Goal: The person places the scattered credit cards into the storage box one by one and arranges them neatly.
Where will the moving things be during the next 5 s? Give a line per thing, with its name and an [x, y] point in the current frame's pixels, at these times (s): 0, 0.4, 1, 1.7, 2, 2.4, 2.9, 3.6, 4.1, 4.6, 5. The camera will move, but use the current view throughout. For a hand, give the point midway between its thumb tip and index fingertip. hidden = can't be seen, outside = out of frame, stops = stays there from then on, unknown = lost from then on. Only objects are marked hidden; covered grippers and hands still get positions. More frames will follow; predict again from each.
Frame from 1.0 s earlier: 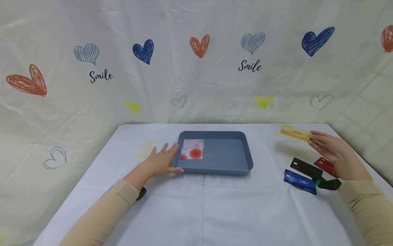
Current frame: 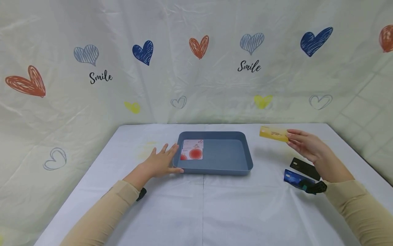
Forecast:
yellow credit card: [274, 134] [265, 135] [251, 141] [236, 143] [228, 145] [218, 147] [209, 150] [199, 154] [194, 160] [191, 161] [191, 162]
right hand: [293, 133] [284, 134] [269, 137] [252, 140] [244, 141] [234, 144] [225, 146] [214, 150] [209, 155] [205, 157] [203, 159]

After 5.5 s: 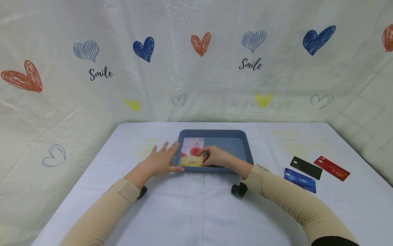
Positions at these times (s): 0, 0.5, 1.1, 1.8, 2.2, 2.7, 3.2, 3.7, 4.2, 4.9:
right hand: [204, 162] [204, 162] [204, 163] [205, 164] [205, 160] [218, 152] [239, 148] [269, 149] [295, 153] [314, 166]

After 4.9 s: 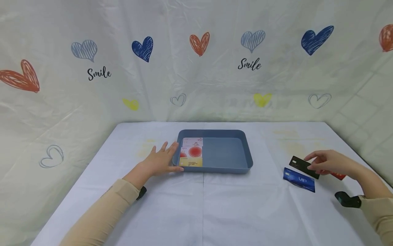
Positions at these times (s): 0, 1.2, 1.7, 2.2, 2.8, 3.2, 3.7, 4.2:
black credit card: [305, 167] hidden hidden [306, 165] [305, 156] [298, 149] [281, 140] [270, 136]

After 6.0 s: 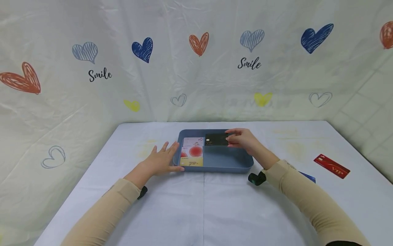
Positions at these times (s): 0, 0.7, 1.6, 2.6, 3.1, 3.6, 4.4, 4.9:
right hand: [232, 136] [228, 134] [229, 136] [226, 141] [226, 142] [226, 142] [227, 140] [238, 138]

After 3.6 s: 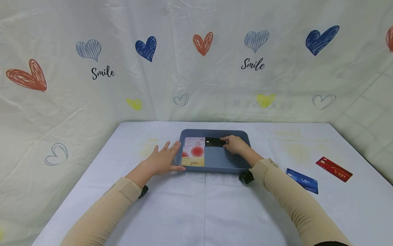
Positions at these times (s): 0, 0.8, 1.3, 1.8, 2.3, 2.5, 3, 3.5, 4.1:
right hand: [227, 142] [229, 140] [240, 139] [257, 138] [273, 144] [280, 149] [299, 170] [310, 176] [319, 181]

